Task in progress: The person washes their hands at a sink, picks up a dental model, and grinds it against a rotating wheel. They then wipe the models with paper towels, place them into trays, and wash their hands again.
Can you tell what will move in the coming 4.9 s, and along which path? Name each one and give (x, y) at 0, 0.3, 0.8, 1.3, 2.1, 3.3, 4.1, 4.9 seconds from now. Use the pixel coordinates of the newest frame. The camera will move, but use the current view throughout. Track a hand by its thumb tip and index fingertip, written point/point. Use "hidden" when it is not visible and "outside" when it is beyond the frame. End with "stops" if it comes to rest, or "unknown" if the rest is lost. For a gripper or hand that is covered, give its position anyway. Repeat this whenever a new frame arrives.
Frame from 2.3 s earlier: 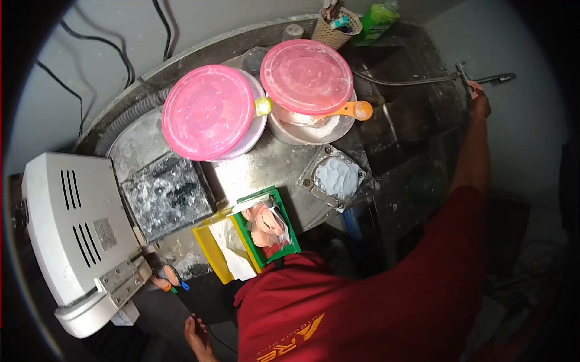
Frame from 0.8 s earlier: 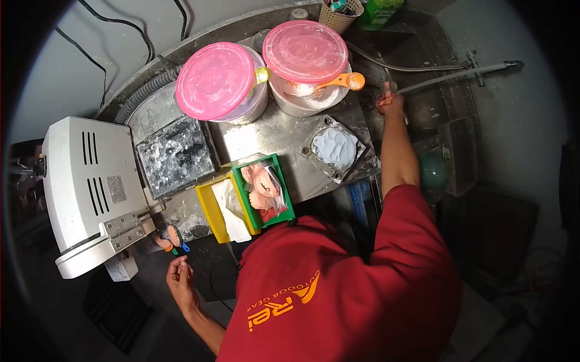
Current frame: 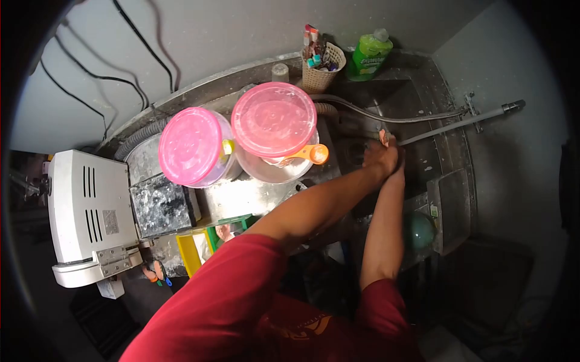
small pink dental model: (384, 138) (397, 131) (391, 133) (384, 128) (387, 137) hidden (390, 150) (402, 149)
left hand: (392, 136)/(371, 144) (403, 124)/(396, 137) (399, 137)/(391, 135) (376, 118)/(381, 126) (372, 118)/(383, 128) (402, 136)/(404, 144) (385, 138)/(394, 145) (410, 161)/(389, 148)
right hand: (387, 136)/(378, 135) (402, 142)/(389, 140) (399, 137)/(394, 139) (397, 139)/(392, 135) (396, 139)/(396, 135) (476, 130)/(482, 127) (397, 149)/(397, 148) (398, 155)/(393, 148)

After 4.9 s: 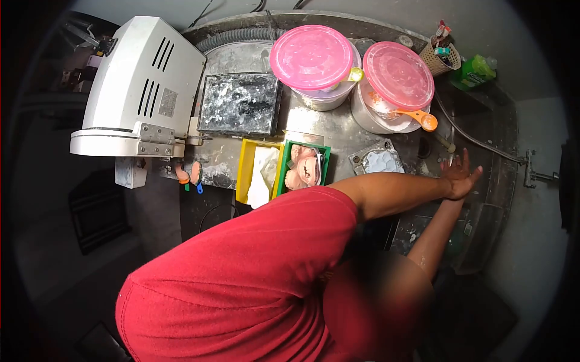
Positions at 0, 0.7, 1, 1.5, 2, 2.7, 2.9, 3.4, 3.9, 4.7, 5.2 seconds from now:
small pink dental model: (475, 160) (484, 164) (462, 161) (469, 158) (474, 140) (467, 159) (457, 173) (469, 171) (477, 192) (461, 182) (288, 209)
crumpled white paper: (263, 175) (263, 175) (263, 175) (263, 175) (263, 175) (263, 175) (263, 175) (263, 175) (263, 175) (259, 178) (245, 162)
left hand: (479, 172)/(464, 154) (444, 220)/(455, 204) (398, 272)/(417, 257) (207, 242)/(207, 251) (240, 246)/(245, 253) (191, 217)/(189, 215) (192, 232)/(189, 225) (212, 226)/(208, 221) (212, 215)/(211, 215) (246, 208)/(245, 201) (235, 161)/(233, 157)
right hand: (468, 163)/(465, 156) (488, 155)/(489, 152) (460, 154)/(459, 152) (490, 153)/(485, 146) (478, 128)/(476, 125) (476, 143)/(477, 139) (469, 159)/(470, 151) (485, 165)/(483, 158) (495, 191)/(492, 182) (473, 166)/(471, 161) (295, 217)/(289, 198)

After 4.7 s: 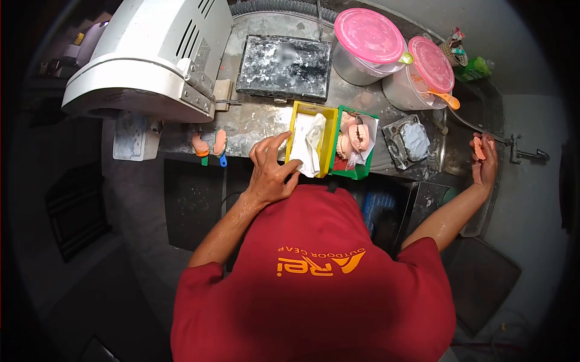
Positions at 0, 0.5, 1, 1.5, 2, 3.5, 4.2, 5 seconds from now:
small pink dental model: (478, 148) (393, 158) (356, 155) (326, 154) (303, 154) hidden (310, 131) (310, 131)
small dental arch with red wax: hidden hidden hidden hidden hidden (303, 144) (299, 148) (271, 124)
crumpled white paper: (308, 143) (307, 122) (309, 113) (310, 108) stops
left hand: (295, 175)/(297, 167) (300, 119)/(298, 114) (301, 103)/(295, 92) (300, 99)/(286, 89) (278, 126)/(271, 121) (296, 141)/(290, 136) (290, 148)/(285, 145) (262, 129)/(255, 128)
right hand: (485, 138)/(483, 134) (382, 170)/(377, 152) (305, 157)/(305, 151) (303, 162)/(306, 153) (301, 156)/(308, 152) (312, 138)/(297, 138) (341, 139)/(337, 136) (305, 65)/(303, 63)

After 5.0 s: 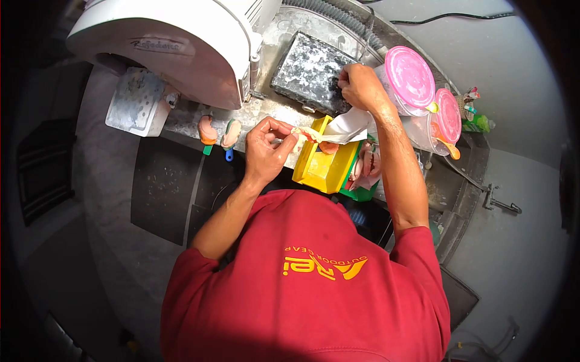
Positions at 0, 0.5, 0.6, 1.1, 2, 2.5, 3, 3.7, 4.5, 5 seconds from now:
small dental arch with red wax: (307, 135) (308, 115) (307, 117) (298, 119) (309, 126) (319, 141) (336, 170) (333, 162) (330, 153) (330, 152)
clear plastic bag: (370, 167) (370, 167) (370, 167) hidden hidden hidden (381, 168) (375, 155) (382, 160) (384, 148)
left hand: (296, 136)/(288, 134) (300, 123)/(299, 110) (299, 123)/(299, 110) (300, 127)/(298, 112) (302, 145)/(299, 125) (307, 152)/(310, 138) (324, 171)/(332, 165) (317, 167)/(322, 158) (323, 172)/(330, 164) (321, 165)/(327, 160)
right hand: (348, 84)/(345, 81) (326, 103)/(324, 99) (323, 106)/(322, 102) (313, 120)/(313, 114) (320, 131)/(321, 121) (341, 128)/(337, 126) (398, 165)/(397, 162) (363, 173)/(365, 166) (375, 170)/(386, 159) (376, 168)/(386, 157)

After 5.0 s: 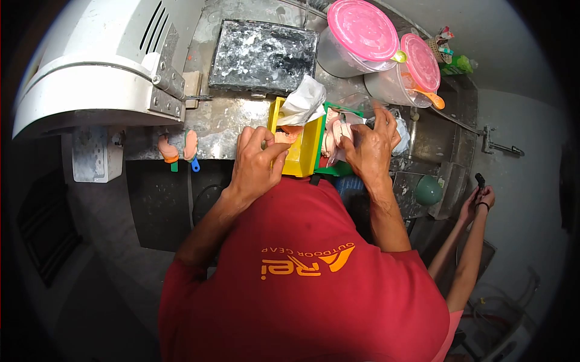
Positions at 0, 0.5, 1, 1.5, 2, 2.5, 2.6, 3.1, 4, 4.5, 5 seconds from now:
full upper plaster dental cast: (339, 133) (338, 133) (348, 132) (343, 146) (262, 153) (264, 155) (264, 155) (251, 155) (237, 152) (208, 161) (207, 162)
horseshoe-shaped lower plaster dental cast: (347, 133) (345, 132) (354, 133) (354, 151) (297, 144) (300, 147) (300, 148) (286, 150) (282, 139) (243, 59) (263, 46)
clear plastic bag: (356, 113) hidden hidden hidden hidden hidden hidden hidden hidden (340, 142) (340, 142)
left hand: (283, 153)/(287, 146) (284, 152)/(288, 145) (289, 150)/(294, 144) (314, 135)/(325, 122) (240, 142)/(276, 119) unknown
right hand: (347, 140)/(356, 124) (342, 143)/(347, 119) (349, 143)/(353, 120) (343, 161)/(344, 130) (306, 153)/(295, 122) (323, 148)/(298, 122) (321, 149)/(296, 123) (304, 157)/(285, 129) (294, 150)/(285, 110) (249, 55)/(240, 48) (306, 89)/(308, 82)

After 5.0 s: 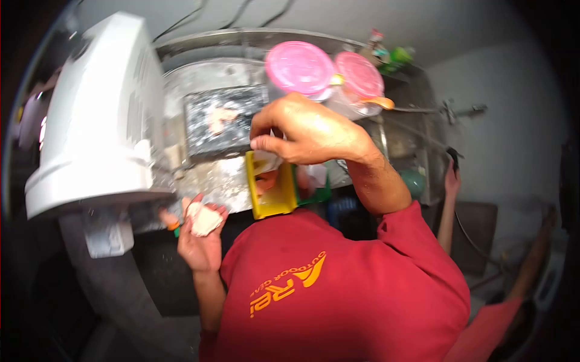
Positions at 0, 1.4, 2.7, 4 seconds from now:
full upper plaster dental cast: (204, 220) (103, 256) (89, 219) (78, 244)
left hand: (185, 218)/(197, 194) (60, 182)/(67, 175) (87, 241)/(81, 236) (83, 264)/(75, 245)
right hand: (261, 143)/(262, 136) (118, 269)/(104, 263) (105, 238)/(90, 228) (99, 263)/(81, 258)

